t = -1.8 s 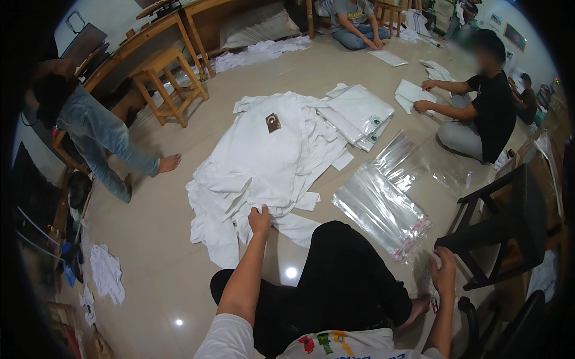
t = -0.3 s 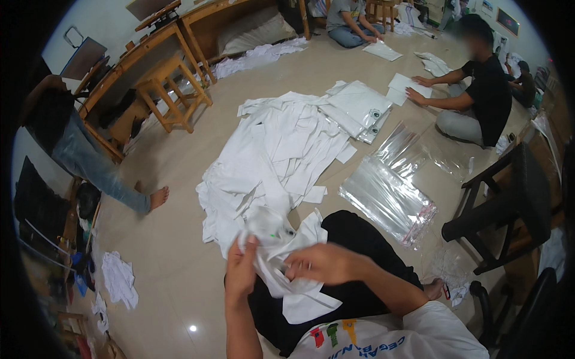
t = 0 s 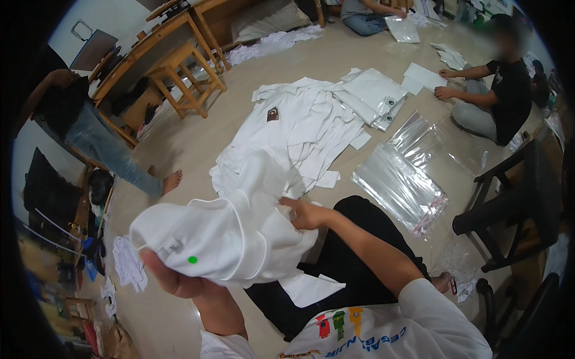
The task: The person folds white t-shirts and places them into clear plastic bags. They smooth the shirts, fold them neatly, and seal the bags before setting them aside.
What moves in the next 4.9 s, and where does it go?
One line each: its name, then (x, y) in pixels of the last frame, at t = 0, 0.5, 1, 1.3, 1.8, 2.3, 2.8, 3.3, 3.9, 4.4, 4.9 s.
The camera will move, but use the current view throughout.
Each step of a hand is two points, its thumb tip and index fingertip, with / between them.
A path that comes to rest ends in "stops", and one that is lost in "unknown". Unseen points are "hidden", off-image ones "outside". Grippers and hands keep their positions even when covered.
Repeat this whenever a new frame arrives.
white long-sleeved shirt with green logo: (238, 229) (304, 237) (289, 234) (222, 193) (253, 148) (224, 101) (246, 107) (323, 248) (326, 270) (328, 269) (320, 264)
left hand: (141, 261)/(159, 213) (207, 277)/(246, 274) (193, 206)/(207, 185) (60, 137)/(73, 126) (77, 111)/(88, 110) (49, 72)/(61, 75) (83, 110)/(96, 110) (207, 302)/(217, 309) (229, 325)/(230, 336) (253, 322)/(249, 325) (305, 305)/(286, 288)
right hand: (283, 227)/(280, 211) (312, 223)/(294, 225) (300, 197)/(299, 204) (346, 184)/(334, 169) (396, 137)/(392, 125) (434, 5)/(418, 3) (394, 2)/(386, 10) (418, 206)/(417, 209) (426, 223)/(428, 227) (416, 237)/(421, 235) (387, 249)/(388, 227)

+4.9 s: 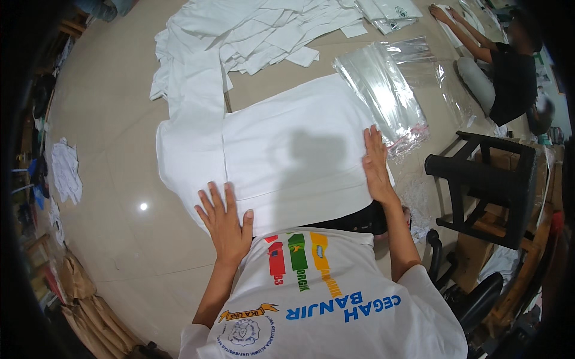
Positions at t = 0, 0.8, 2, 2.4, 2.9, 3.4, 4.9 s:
white long-sleeved shirt with green logo: (274, 157) (279, 161) (282, 153) (280, 148) (301, 145) (279, 157) (270, 164)
left hand: (250, 210)/(227, 185) (298, 190)/(295, 178) (200, 97)/(178, 95) (190, 78)/(181, 78) (286, 196)/(287, 166) (203, 222)/(199, 198) (201, 239)/(199, 217)
right hand: (360, 158)/(366, 132) (372, 163)/(373, 153) (387, 152)/(398, 138) (398, 158)/(408, 143) (302, 160)/(293, 141) (354, 152)/(355, 148) (398, 159)/(395, 164)

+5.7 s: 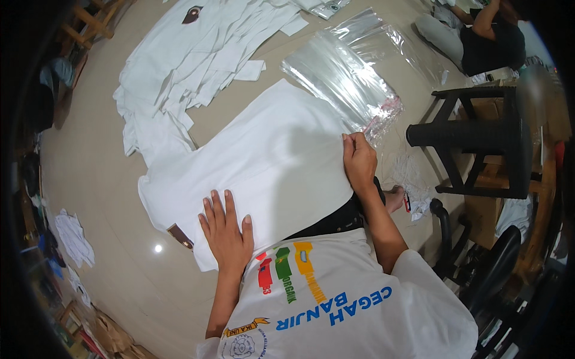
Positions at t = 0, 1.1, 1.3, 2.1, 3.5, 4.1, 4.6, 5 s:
white long-sleeved shirt with green logo: (256, 180) (249, 178) (245, 177) (255, 182) (256, 163) (254, 176) (221, 216) (234, 212)
left hand: (245, 219)/(227, 194) (154, 154)/(161, 160) (145, 156)/(150, 158) (154, 226)/(163, 227) (134, 211)/(157, 195) (126, 212)/(117, 191) (117, 223)/(109, 201) (140, 216)/(144, 199)
right hand: (348, 138)/(351, 139) (271, 92)/(283, 88) (289, 84)/(301, 75) (341, 125)/(339, 118) (137, 208)/(152, 203) (150, 234)/(136, 205) (131, 165)/(130, 179) (139, 169)/(137, 179)

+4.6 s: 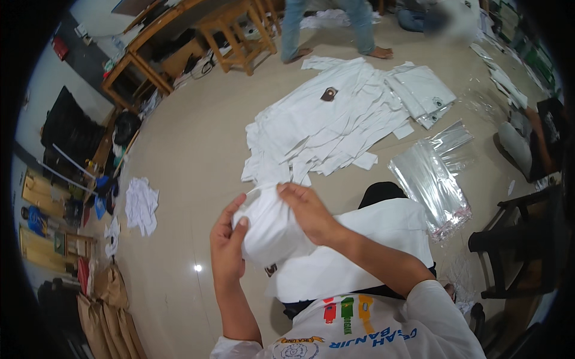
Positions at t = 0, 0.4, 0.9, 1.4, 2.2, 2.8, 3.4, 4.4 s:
white long-sleeved shirt with green logo: (328, 251) (332, 255) (331, 251) (337, 253) (344, 243) (347, 243) (345, 251) (350, 248)
left hand: (245, 218)/(243, 201) (255, 226)/(263, 217) (246, 251)/(249, 247) (267, 294)/(270, 293) (237, 237)/(236, 231) (241, 226)/(237, 221) (247, 225)/(247, 226) (304, 219)/(299, 221)
right hand: (278, 188)/(270, 197) (278, 194)/(270, 200) (282, 231)/(284, 229) (303, 289)/(305, 266) (277, 224)/(283, 211) (276, 214)/(281, 199) (407, 203)/(408, 200) (411, 196)/(409, 191)

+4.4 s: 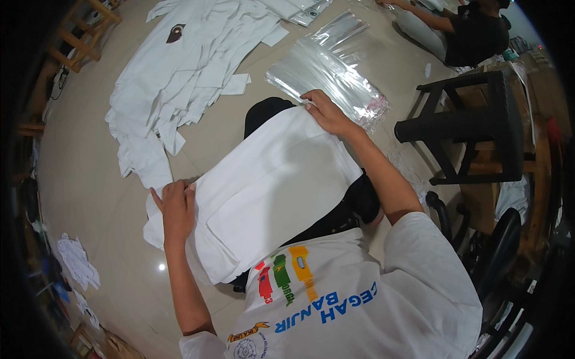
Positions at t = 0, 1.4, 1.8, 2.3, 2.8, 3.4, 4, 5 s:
white long-sleeved shirt with green logo: (256, 193) (260, 187) (259, 189) (247, 192) (238, 212) (241, 205) (235, 214) (249, 203)
left hand: (190, 187)/(188, 191) (285, 247)/(280, 239) (282, 252)/(283, 245) (289, 251)/(291, 245) (153, 228)/(143, 223) (159, 226)/(150, 216) (153, 248)/(147, 243) (153, 209)/(153, 211)
right hand: (306, 105)/(303, 100) (335, 153)/(340, 146) (346, 145)/(348, 144) (347, 145)/(349, 137) (281, 136)/(278, 116) (180, 218)/(165, 198) (169, 234)/(166, 227) (194, 177)/(212, 164)

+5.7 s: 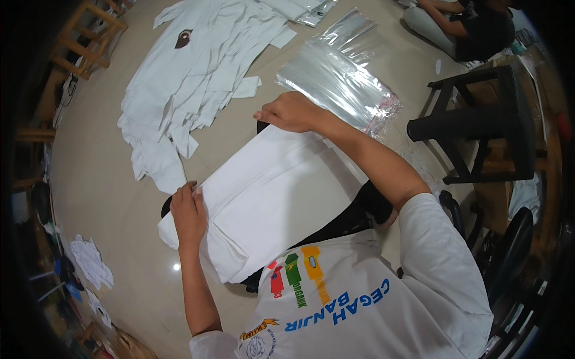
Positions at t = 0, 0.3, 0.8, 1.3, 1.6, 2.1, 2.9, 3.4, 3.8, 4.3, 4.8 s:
white long-sleeved shirt with green logo: (265, 197) (266, 199) (273, 188) (278, 187) (277, 190) (281, 186) (267, 199) (261, 192) (226, 151) (197, 226) (213, 215)
left hand: (196, 190)/(194, 187) (196, 190)/(194, 194) (280, 126)/(272, 122) (301, 115)/(289, 108) (314, 116)/(303, 111) (312, 112)/(319, 111) (311, 117)/(304, 106) (303, 92)/(303, 91) (213, 27)/(216, 27) (152, 244)/(150, 243) (191, 236)/(179, 232)
right hand: (255, 119)/(274, 122) (265, 110)/(280, 114) (373, 161)/(372, 184) (360, 173)/(358, 183) (356, 169)/(352, 172) (361, 175)/(355, 171) (359, 201)/(349, 179) (361, 182)/(357, 169) (331, 80)/(326, 72) (234, 278)/(212, 277) (243, 277)/(228, 275)

